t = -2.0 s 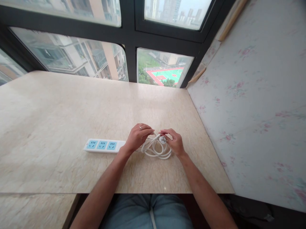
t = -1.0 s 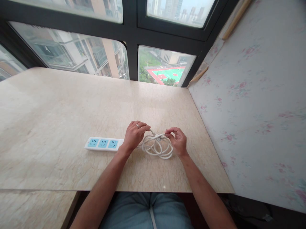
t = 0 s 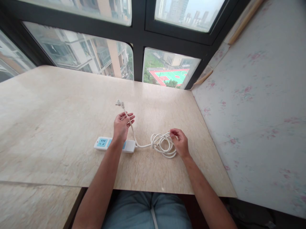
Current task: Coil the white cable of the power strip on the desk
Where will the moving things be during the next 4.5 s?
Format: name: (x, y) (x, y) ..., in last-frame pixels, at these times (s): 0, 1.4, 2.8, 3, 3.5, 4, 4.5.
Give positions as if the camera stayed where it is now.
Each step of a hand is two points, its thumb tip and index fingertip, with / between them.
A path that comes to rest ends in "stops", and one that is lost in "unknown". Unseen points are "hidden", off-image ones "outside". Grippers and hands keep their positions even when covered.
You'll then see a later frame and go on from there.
white power strip with cable: (161, 144) (154, 142) (158, 142) (158, 145) (150, 145) (151, 145) (161, 145)
left hand: (130, 117)/(127, 114) (153, 153)/(150, 149) (144, 144)/(144, 144) stops
right hand: (171, 134)/(171, 131) (157, 146)/(155, 142) (179, 144)/(178, 142) (178, 152)/(175, 150) (144, 160)/(149, 147) (155, 163)/(153, 160) (210, 162)/(202, 161)

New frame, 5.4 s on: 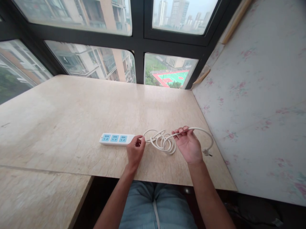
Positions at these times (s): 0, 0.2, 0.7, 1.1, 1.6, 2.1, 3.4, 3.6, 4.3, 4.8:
white power strip with cable: (161, 141) (160, 141) (155, 141) (161, 142) (160, 143) (161, 146) (162, 147) (162, 147) (157, 146) (160, 147)
left hand: (144, 139)/(142, 137) (145, 139)/(143, 137) (147, 142)/(146, 138) (147, 142)/(146, 142) (155, 154)/(152, 149) (156, 153)/(156, 149) (149, 145)/(148, 142) (150, 145)/(147, 142) (147, 143)/(146, 142) (148, 145)/(147, 144)
right hand: (190, 130)/(183, 132) (180, 127)/(173, 131) (160, 137)/(156, 144) (165, 153)/(162, 148) (174, 157)/(171, 153) (167, 156)/(167, 155) (189, 167)/(186, 164) (189, 169)/(185, 163) (169, 149)/(167, 147) (183, 154)/(178, 153)

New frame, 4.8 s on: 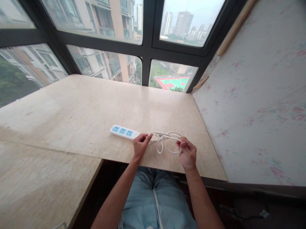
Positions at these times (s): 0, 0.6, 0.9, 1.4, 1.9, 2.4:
left hand: (151, 136)/(150, 136) (153, 135)/(151, 139) (152, 135)/(149, 141) (152, 134)/(150, 138) (147, 132)/(146, 134) (144, 130)/(142, 133)
right hand: (181, 143)/(177, 143) (180, 144)/(176, 145) (175, 146)/(172, 145) (206, 141)/(203, 138) (228, 143)/(221, 141) (212, 140)/(207, 139)

